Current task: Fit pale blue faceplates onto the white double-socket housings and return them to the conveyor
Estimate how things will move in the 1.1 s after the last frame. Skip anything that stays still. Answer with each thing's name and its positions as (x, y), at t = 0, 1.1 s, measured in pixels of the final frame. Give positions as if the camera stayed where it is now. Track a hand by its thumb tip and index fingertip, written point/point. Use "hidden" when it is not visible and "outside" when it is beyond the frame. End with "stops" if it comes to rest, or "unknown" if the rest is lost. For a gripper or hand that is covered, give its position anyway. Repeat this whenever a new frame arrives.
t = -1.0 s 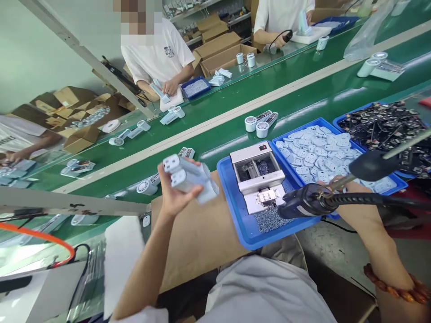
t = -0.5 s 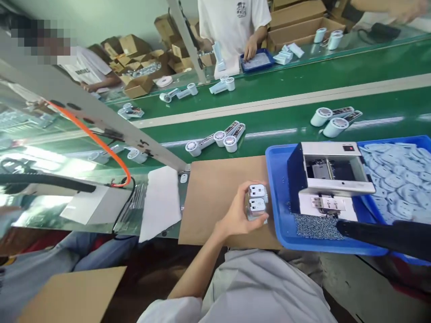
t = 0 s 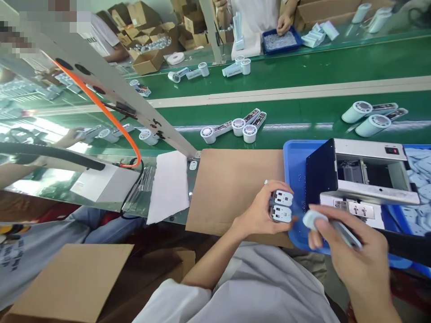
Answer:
pale blue faceplate: (314, 220) (286, 193)
pale blue faceplate: (347, 235) (319, 205)
left hand: (301, 226)/(289, 192) (303, 217)/(286, 201)
right hand: (311, 212)/(307, 206) (318, 202)/(322, 195)

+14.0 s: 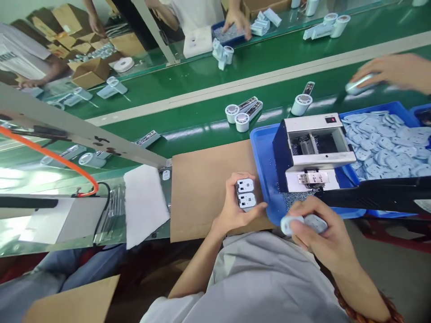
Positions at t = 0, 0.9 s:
pale blue faceplate: (291, 224) (252, 186)
pale blue faceplate: (315, 223) (287, 180)
left hand: (267, 205)/(248, 179) (269, 201)/(249, 192)
right hand: (293, 217)/(297, 222) (284, 179)/(273, 176)

